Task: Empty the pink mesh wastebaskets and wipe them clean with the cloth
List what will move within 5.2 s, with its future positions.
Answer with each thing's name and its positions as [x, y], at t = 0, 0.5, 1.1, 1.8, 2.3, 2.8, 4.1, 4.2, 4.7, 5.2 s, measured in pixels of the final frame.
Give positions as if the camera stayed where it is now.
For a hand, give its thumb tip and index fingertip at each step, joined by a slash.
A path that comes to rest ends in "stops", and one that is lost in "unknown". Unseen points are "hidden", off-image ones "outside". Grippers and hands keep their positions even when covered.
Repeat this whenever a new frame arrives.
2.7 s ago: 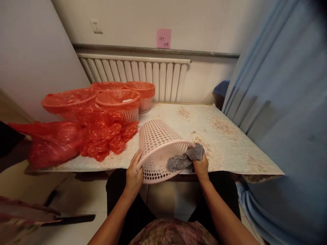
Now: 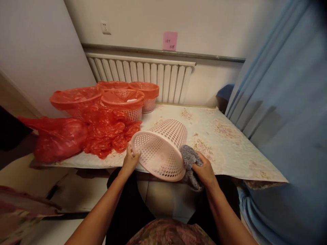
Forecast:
pink mesh wastebasket: [161, 148] [157, 146] [160, 144] [171, 129] [186, 133] [184, 131] [179, 133] [180, 134] [180, 139] [180, 139]
gray cloth: [191, 163] [179, 167] [185, 163] [207, 150] [205, 161] [199, 160] stops
red plastic liner bag: [105, 121] [105, 121] [105, 121] [105, 121] [105, 121] [105, 121] [89, 121] [83, 115] [106, 91] [162, 104]
right hand: [192, 161]/[189, 151] [181, 166]/[178, 154] [188, 158]/[185, 152] [211, 144]/[212, 138] [209, 143]/[214, 136] [189, 144]/[186, 142] [190, 143]/[186, 141] [190, 143]/[186, 142] [177, 129]/[175, 122] [190, 123]/[181, 109]

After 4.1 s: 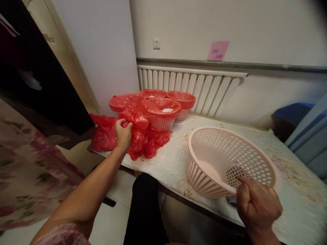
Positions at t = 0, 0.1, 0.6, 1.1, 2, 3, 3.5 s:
pink mesh wastebasket: [227, 165] [229, 167] [242, 186] stops
red plastic liner bag: [135, 127] [134, 124] [170, 118] [228, 131] [231, 147] [228, 146] [225, 148]
left hand: [132, 123]/[126, 119] [129, 122]/[124, 117] [163, 112]/[168, 113] [202, 124]/[198, 117] [185, 138]/[186, 138] [228, 170]/[222, 166] [228, 170]/[223, 162]
right hand: [244, 184]/[236, 179] [243, 184]/[235, 179] [237, 169]/[228, 154] [251, 161]/[241, 139] [273, 157]/[268, 155] [241, 145]/[236, 141] [231, 143]/[233, 140]

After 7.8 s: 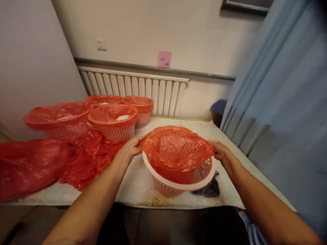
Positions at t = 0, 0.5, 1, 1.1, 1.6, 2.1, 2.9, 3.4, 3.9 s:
red plastic liner bag: [176, 152] [178, 152] [179, 152] [181, 154] [183, 157] [181, 158] [176, 157] [178, 157] [180, 158]
right hand: [202, 143]/[203, 145] [217, 151]/[218, 144] [220, 154]/[223, 150] [221, 158]/[223, 152] [225, 165]/[227, 158] [215, 169]/[217, 162] [205, 171]/[207, 166] [203, 171]/[204, 165] [219, 165]/[218, 158]

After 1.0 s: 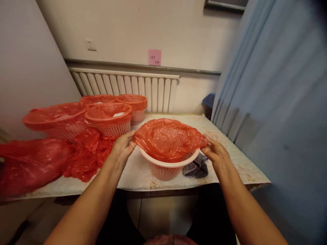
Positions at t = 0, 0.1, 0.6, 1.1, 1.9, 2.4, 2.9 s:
right hand: [203, 138]/[205, 135] [204, 141]/[206, 137] [205, 145]/[207, 140] [198, 149]/[200, 145] [192, 153]/[194, 149] [190, 153]/[191, 149] [200, 145]/[200, 140]

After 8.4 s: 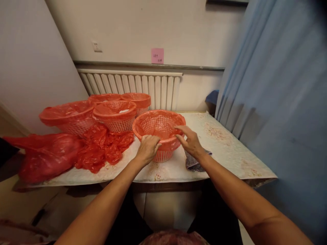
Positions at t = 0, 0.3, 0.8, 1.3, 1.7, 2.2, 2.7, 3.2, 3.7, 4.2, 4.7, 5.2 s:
left hand: [161, 143]/[159, 144] [160, 144]/[158, 145] [157, 142]/[154, 143] [159, 143]/[158, 146] [160, 145]/[161, 143] [157, 143]/[157, 145] [167, 145]/[166, 144] [154, 143]/[153, 145] [162, 146]/[160, 147] [162, 144]/[157, 146] stops
right hand: [176, 135]/[173, 129] [185, 136]/[180, 131] [174, 139]/[175, 141] [169, 142]/[170, 142] [175, 141]/[176, 142] [176, 143]/[176, 141] [173, 141]/[174, 143] [175, 141]/[177, 143] [172, 148]/[172, 143] [169, 146]/[175, 145] [172, 146]/[175, 144] [166, 147]/[169, 145]

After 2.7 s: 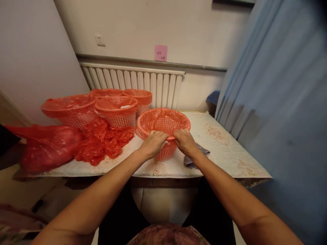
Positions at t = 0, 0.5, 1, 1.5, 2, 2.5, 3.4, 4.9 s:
left hand: [167, 141]/[166, 140] [154, 139]/[153, 140] [162, 141]/[160, 143] [162, 140]/[157, 141] [158, 140]/[154, 142] [160, 139]/[158, 143] [163, 141]/[162, 142] [144, 142]/[142, 132]
right hand: [173, 137]/[174, 140] [175, 137]/[177, 140] [171, 144]/[172, 139] [169, 142]/[174, 141] [172, 142]/[175, 141] [166, 142]/[169, 141] [167, 141]/[172, 141] [178, 139]/[177, 140]

